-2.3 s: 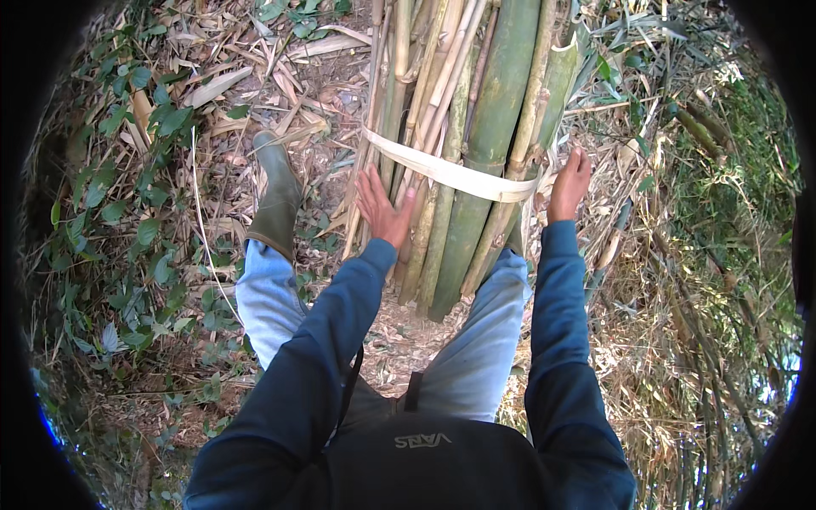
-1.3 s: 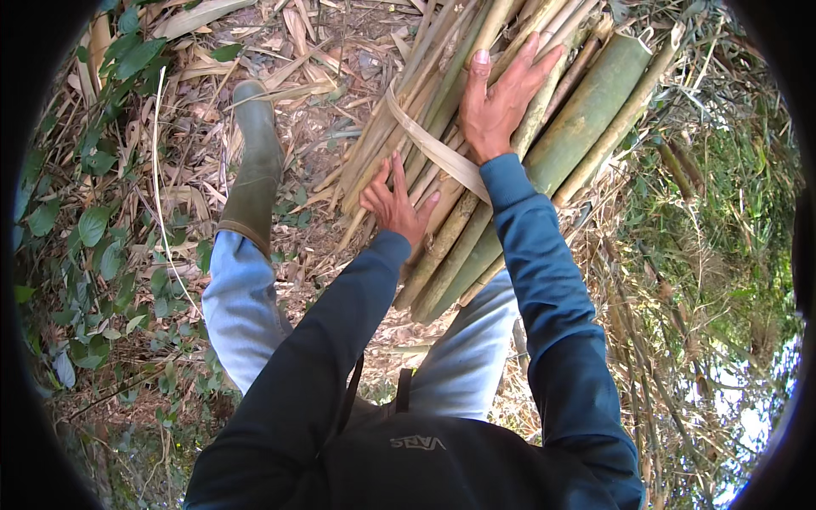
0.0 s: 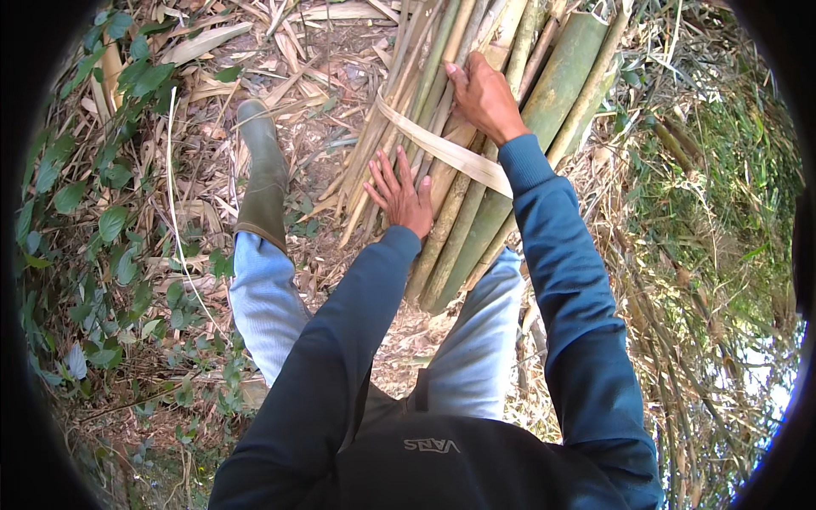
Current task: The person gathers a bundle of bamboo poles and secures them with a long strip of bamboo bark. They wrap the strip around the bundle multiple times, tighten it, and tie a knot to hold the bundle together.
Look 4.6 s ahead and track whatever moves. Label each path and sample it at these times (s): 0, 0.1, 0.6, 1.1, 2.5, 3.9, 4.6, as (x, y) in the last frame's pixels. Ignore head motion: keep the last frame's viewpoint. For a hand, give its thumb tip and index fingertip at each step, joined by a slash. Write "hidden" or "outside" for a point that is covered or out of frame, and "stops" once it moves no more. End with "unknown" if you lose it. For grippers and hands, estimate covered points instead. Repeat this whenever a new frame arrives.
tied bundle of bamboo poles: (482, 125) (479, 115) (462, 100) (461, 113) (464, 95) stops
left hand: (425, 176)/(398, 149) (420, 171)/(395, 144) (389, 234)/(372, 205) (302, 333)/(288, 317) (215, 353)/(216, 338) (225, 337)/(229, 329) (228, 336)/(232, 327)
right hand: (449, 68)/(465, 74) (442, 62)/(457, 64) (460, 158)/(469, 147) (461, 164)/(476, 134) (509, 429)/(507, 424) (452, 467)/(453, 455) (457, 479)/(458, 467)

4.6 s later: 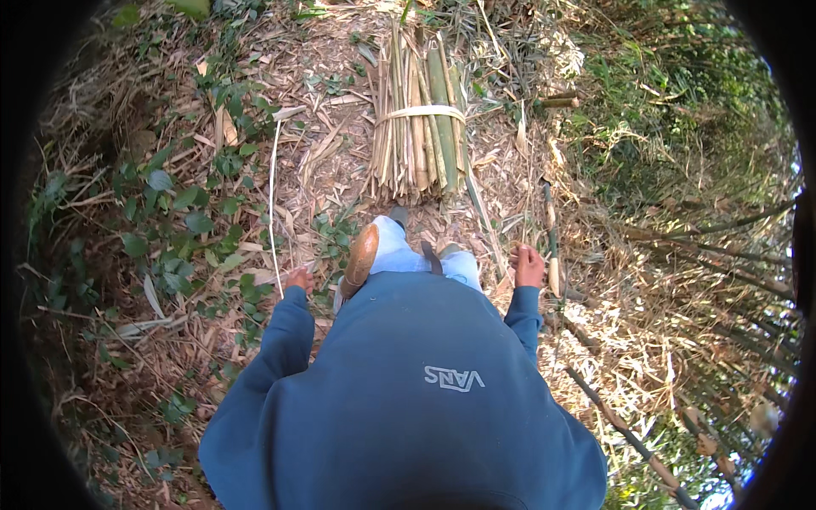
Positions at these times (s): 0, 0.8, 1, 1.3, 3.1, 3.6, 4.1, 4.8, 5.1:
yellow-green bamboo pole: hidden hidden hidden hidden (523, 331) (523, 331) (514, 335) (532, 323) (520, 264)
left hand: (305, 269)/(308, 270) (318, 298)/(321, 296) (337, 296)/(341, 294) (312, 223)/(314, 227) (425, 142)/(413, 139) (346, 176)/(342, 178) (353, 272)/(338, 271) (355, 237)/(344, 239) (397, 198)/(388, 194)
right hand: (523, 247)/(519, 246) (559, 169)/(557, 171) (555, 183)/(550, 183) (548, 223)/(547, 222) (464, 389)/(462, 396) (450, 368)/(447, 370) (489, 340)/(493, 347) (480, 372)/(487, 373) (480, 332)/(490, 323)

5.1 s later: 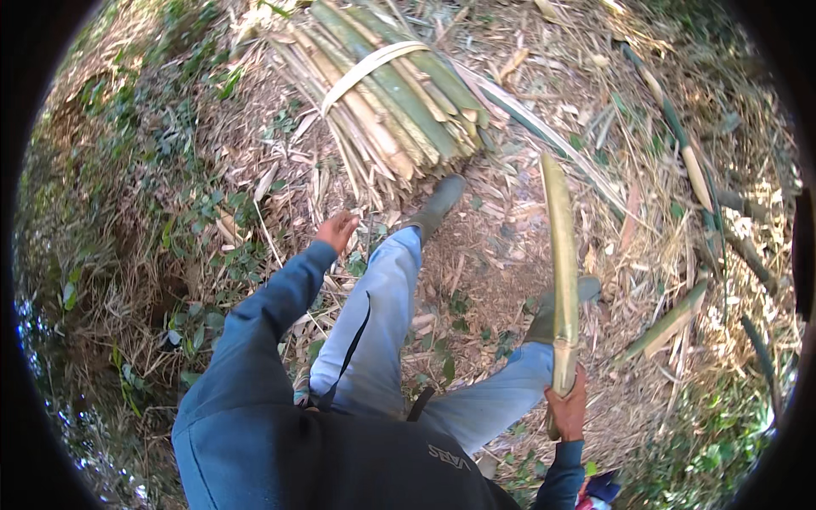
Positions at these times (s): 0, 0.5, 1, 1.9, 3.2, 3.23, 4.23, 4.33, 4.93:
yellow-green bamboo pole: (564, 287) (401, 166) (378, 164) (398, 152) (387, 140) (386, 138) (387, 122) stops
machete with wooden handle: (257, 350) (257, 350) (257, 350) (257, 350) (257, 350) (257, 350) (308, 317) (308, 325) outside
left hand: (357, 221)/(353, 219) (355, 101)/(347, 82) (347, 102)/(345, 91) (348, 94)/(339, 87) (337, 109)/(325, 93) (336, 109)/(324, 93) (301, 332)/(315, 319) (301, 325)/(317, 313) (259, 325)/(276, 310)
right hand: (552, 387)/(575, 362) (440, 271)/(459, 240) (391, 239)/(408, 222) (413, 214)/(432, 196) (421, 218)/(432, 207) (421, 218)/(430, 206) (239, 424)/(245, 413) (242, 432)/(248, 423) outside

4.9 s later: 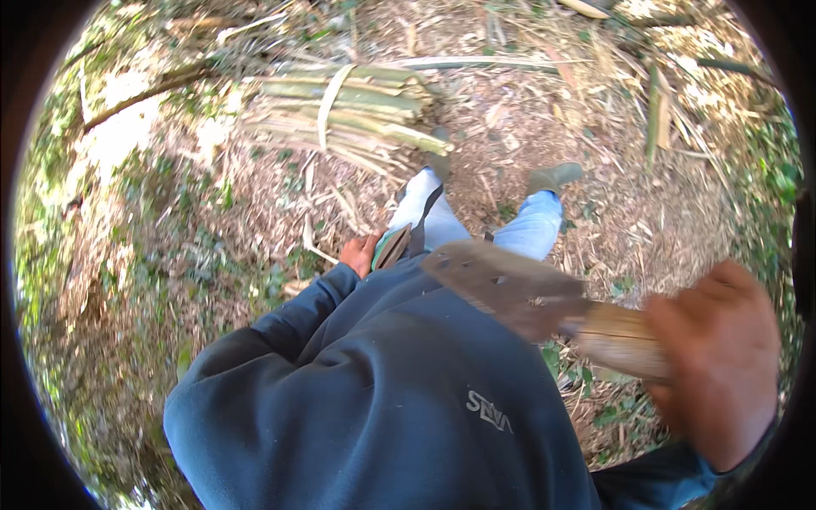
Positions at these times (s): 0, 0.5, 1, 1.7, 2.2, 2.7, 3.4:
machete with wooden handle: (561, 312) (566, 199) (527, 205) (446, 161) (434, 152) (431, 153) (398, 143)
left hand: (373, 241)/(380, 233) (320, 263)/(328, 265) (312, 135)/(306, 131) (331, 126)/(327, 122) stops
right hand: (639, 334)/(648, 311) (550, 185)/(547, 187) (504, 181)/(504, 188) (429, 157)/(432, 162) (413, 146)/(416, 151) (407, 142)/(407, 149) (381, 126)/(379, 135)

